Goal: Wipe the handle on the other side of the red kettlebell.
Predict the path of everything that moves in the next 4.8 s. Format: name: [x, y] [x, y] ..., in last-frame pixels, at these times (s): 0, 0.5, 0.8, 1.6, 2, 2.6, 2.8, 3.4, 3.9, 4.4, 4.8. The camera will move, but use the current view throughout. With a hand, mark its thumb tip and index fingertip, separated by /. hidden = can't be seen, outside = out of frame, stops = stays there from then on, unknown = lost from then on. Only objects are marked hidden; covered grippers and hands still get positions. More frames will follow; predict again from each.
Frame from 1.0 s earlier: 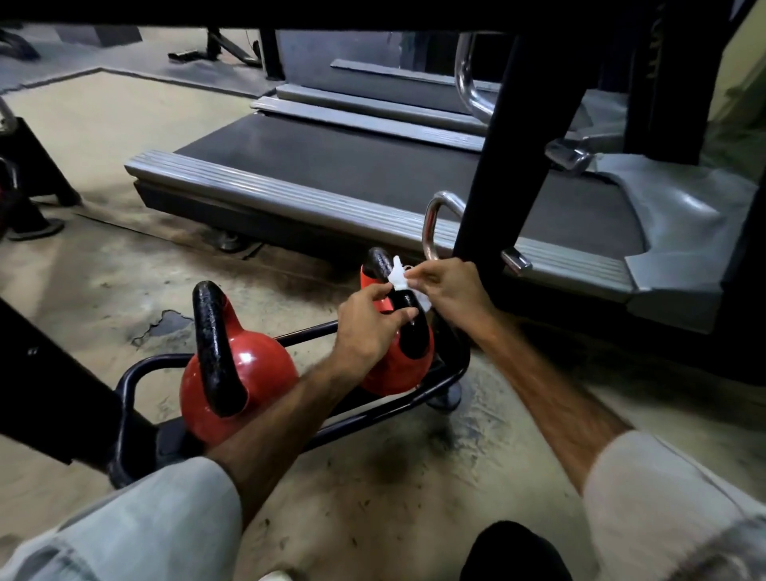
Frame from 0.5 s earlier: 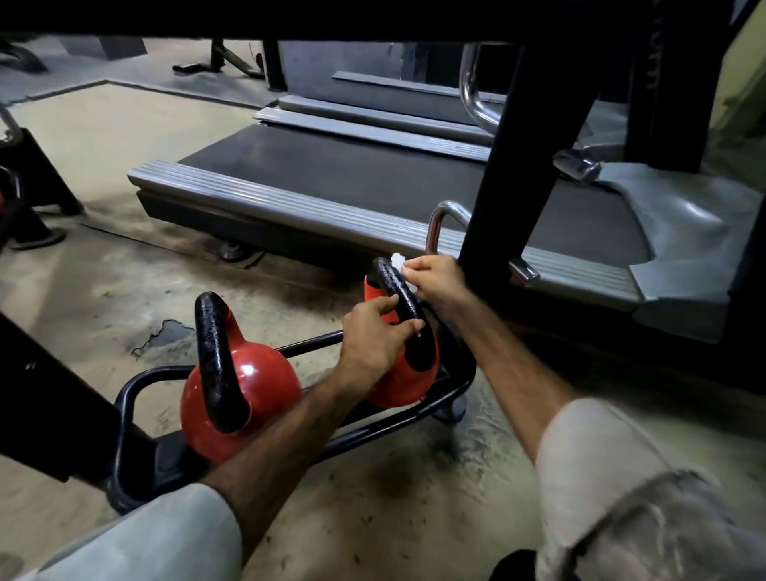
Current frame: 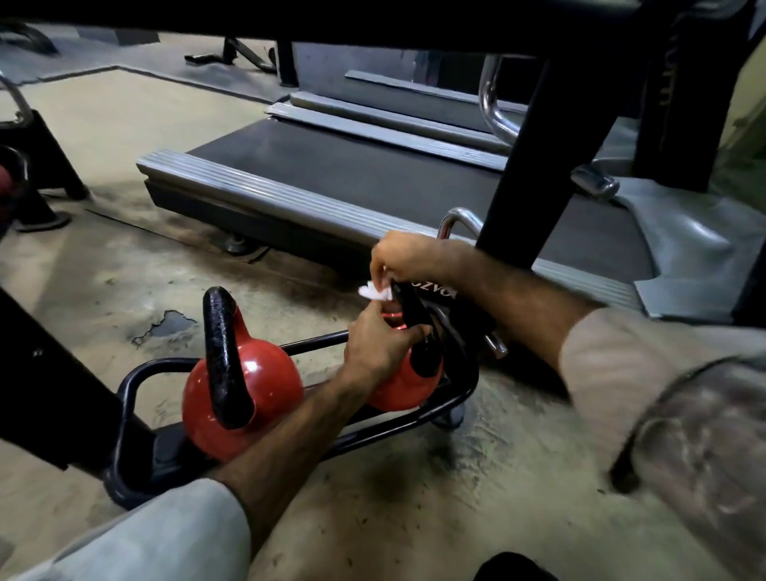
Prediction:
white wet wipe: [375, 291] [390, 312] [390, 308] [397, 260] [401, 261] [376, 284] [366, 285] [385, 251] [411, 277] stops
left hand: [429, 329]/[406, 317] [432, 325]/[406, 331] [430, 327]/[401, 323] [415, 301]/[398, 275] [414, 300]/[386, 270] [415, 301]/[401, 308] [414, 300]/[404, 305] [413, 299]/[390, 288] [414, 301]/[392, 263] stops
right hand: [387, 283]/[380, 288] [390, 302]/[390, 295] [393, 301]/[397, 300] [397, 276]/[398, 273] [402, 278]/[400, 274] [385, 281]/[379, 279] [381, 281]/[373, 284] [401, 260]/[391, 260] [399, 307]/[401, 298] [391, 289]/[398, 292] [401, 282]/[404, 280]

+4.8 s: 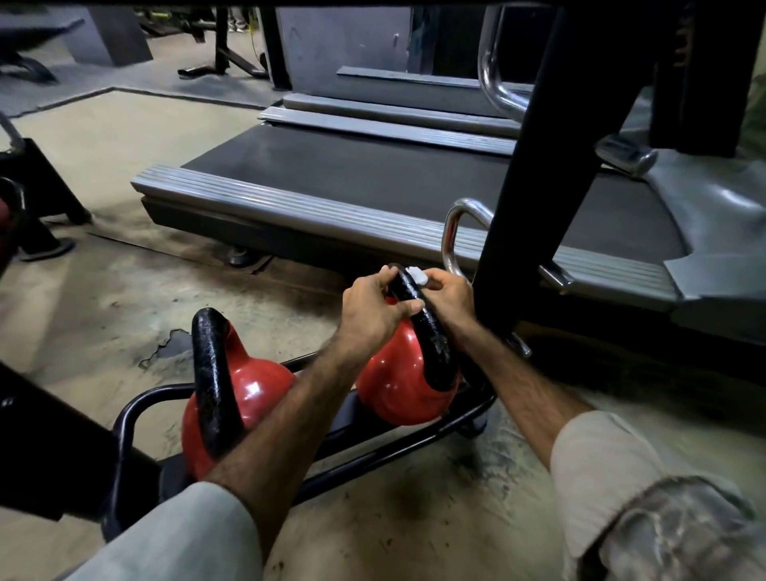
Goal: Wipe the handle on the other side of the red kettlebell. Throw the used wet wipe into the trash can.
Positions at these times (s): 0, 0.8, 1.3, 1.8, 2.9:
white wet wipe: [416, 276] [405, 276] [418, 294] outside hidden
left hand: [419, 306]/[396, 268] [421, 309]/[388, 275] [397, 318]/[388, 300] [293, 330]/[332, 311] unknown
right hand: [408, 286]/[412, 284] [425, 273]/[407, 268] [428, 296]/[422, 294] outside unknown

